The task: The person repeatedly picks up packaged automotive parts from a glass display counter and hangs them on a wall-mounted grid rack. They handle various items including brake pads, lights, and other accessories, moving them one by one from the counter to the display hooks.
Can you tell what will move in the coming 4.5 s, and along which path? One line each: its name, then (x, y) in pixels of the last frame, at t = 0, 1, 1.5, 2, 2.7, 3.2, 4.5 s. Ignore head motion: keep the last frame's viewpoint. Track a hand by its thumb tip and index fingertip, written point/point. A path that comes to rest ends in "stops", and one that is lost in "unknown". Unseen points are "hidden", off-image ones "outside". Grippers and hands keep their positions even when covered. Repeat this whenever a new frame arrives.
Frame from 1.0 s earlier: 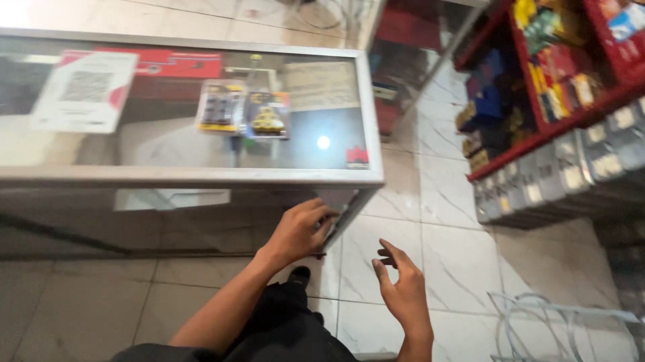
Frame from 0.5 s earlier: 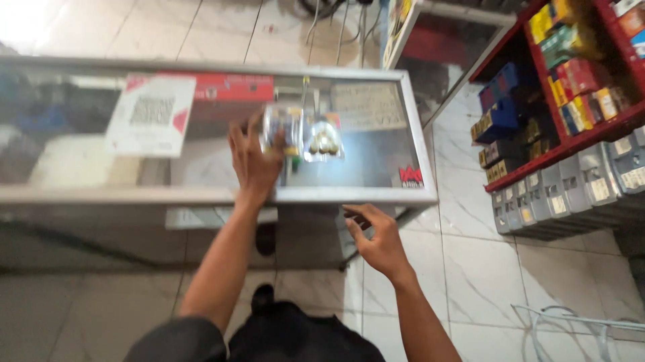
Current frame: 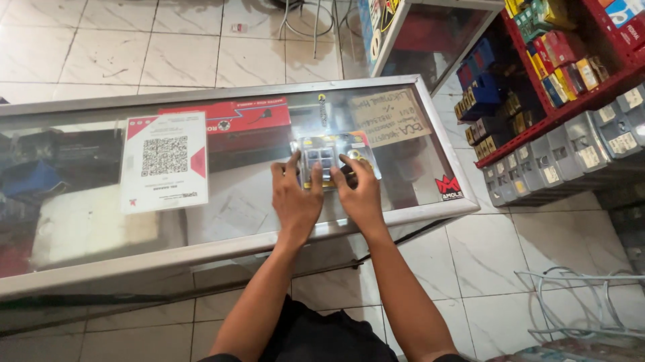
blue roller set blister pack: (319, 163) (420, 258) (599, 341) outside outside outside outside
left hand: (318, 165)/(297, 152) (428, 260)/(432, 229) outside outside outside outside unknown
right hand: (332, 170)/(340, 156) (468, 281)/(470, 257) outside outside outside outside unknown

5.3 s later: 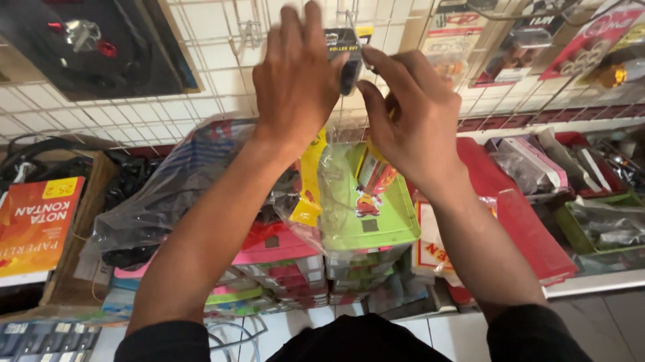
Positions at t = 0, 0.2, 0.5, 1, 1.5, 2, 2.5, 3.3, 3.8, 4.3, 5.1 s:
left hand: (338, 62)/(311, 14) (337, 41)/(346, 7) (340, 36)/(345, 20) (336, 96)/(336, 44) (312, 327)/(306, 326) outside outside outside outside unknown
right hand: (366, 85)/(368, 50) (368, 68)/(361, 49) (362, 74)/(358, 54) (378, 144)/(381, 118) (343, 352)/(333, 342) outside outside outside outside unknown

